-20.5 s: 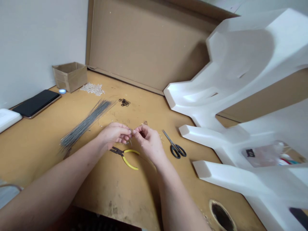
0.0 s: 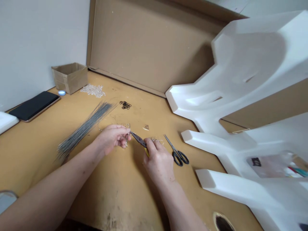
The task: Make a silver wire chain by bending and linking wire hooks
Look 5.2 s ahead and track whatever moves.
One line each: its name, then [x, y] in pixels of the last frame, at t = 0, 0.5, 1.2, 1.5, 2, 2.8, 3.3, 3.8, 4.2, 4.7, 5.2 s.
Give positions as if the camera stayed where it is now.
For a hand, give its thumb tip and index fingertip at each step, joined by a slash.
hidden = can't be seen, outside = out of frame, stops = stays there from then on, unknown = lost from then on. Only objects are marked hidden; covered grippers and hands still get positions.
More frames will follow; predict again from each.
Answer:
yellow-handled needle-nose pliers: [145, 145] [145, 145] [145, 146] [144, 147] [152, 144] [148, 149] [147, 151] [142, 152] [145, 149] [147, 146] [140, 151]
silver wire hook chain: [128, 137] [127, 137] [126, 136] [126, 135] [130, 140] [134, 149] [133, 148] [131, 148] [132, 147] [133, 143] [130, 131]
left hand: [131, 130]/[128, 133] [130, 133]/[128, 134] [128, 134]/[126, 136] [128, 133]/[126, 135] [132, 135]/[130, 137] [138, 146]/[134, 149] [136, 144]/[134, 148] [135, 144]/[133, 146] [134, 145]/[132, 146] [133, 143]/[131, 143] [130, 132]/[127, 133]
right hand: [151, 151]/[142, 142] [151, 151]/[143, 142] [151, 150]/[143, 142] [149, 151]/[141, 142] [142, 144]/[140, 143] [143, 147]/[141, 150] [143, 148]/[139, 149] [141, 152]/[135, 148] [139, 147]/[138, 152] [139, 146]/[141, 151] [136, 153]/[133, 162]

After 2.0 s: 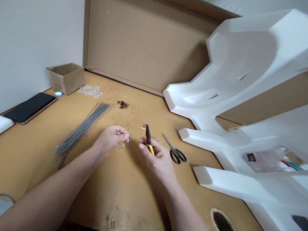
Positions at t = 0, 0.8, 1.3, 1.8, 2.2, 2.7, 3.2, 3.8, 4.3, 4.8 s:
yellow-handled needle-nose pliers: [149, 143] [146, 148] [145, 150] [140, 151] [143, 148] [145, 145] [137, 150] stops
silver wire hook chain: [127, 139] [132, 149] [131, 148] [128, 148] [129, 147] [130, 143] [127, 131] stops
left hand: [130, 134]/[127, 136] [135, 145]/[132, 148] [134, 144]/[132, 147] [133, 143]/[130, 145] [132, 144]/[129, 145] [131, 142]/[129, 142] [127, 131]/[124, 132] stops
right hand: [140, 143]/[138, 142] [140, 146]/[138, 149] [141, 147]/[137, 148] [139, 151]/[132, 148] [137, 146]/[136, 151] [137, 145]/[138, 150] [133, 153]/[131, 161] [135, 153]/[133, 163] stops

